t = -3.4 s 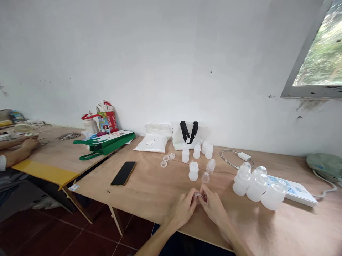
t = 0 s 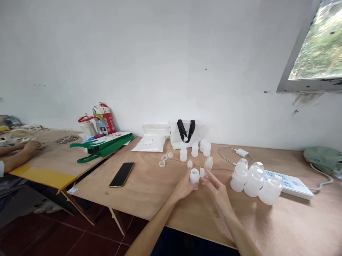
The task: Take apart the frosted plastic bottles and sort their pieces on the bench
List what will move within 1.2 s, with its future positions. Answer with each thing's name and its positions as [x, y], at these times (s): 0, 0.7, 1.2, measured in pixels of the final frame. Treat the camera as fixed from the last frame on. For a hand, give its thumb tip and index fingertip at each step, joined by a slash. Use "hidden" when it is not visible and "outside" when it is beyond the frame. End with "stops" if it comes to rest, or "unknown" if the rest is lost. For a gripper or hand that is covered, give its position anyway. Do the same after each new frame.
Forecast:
bottle collar ring with clear nipple: [203, 173] [199, 187] [196, 191]
right hand: [205, 179]/[205, 169] [201, 188]/[196, 186] [199, 187]/[202, 199]

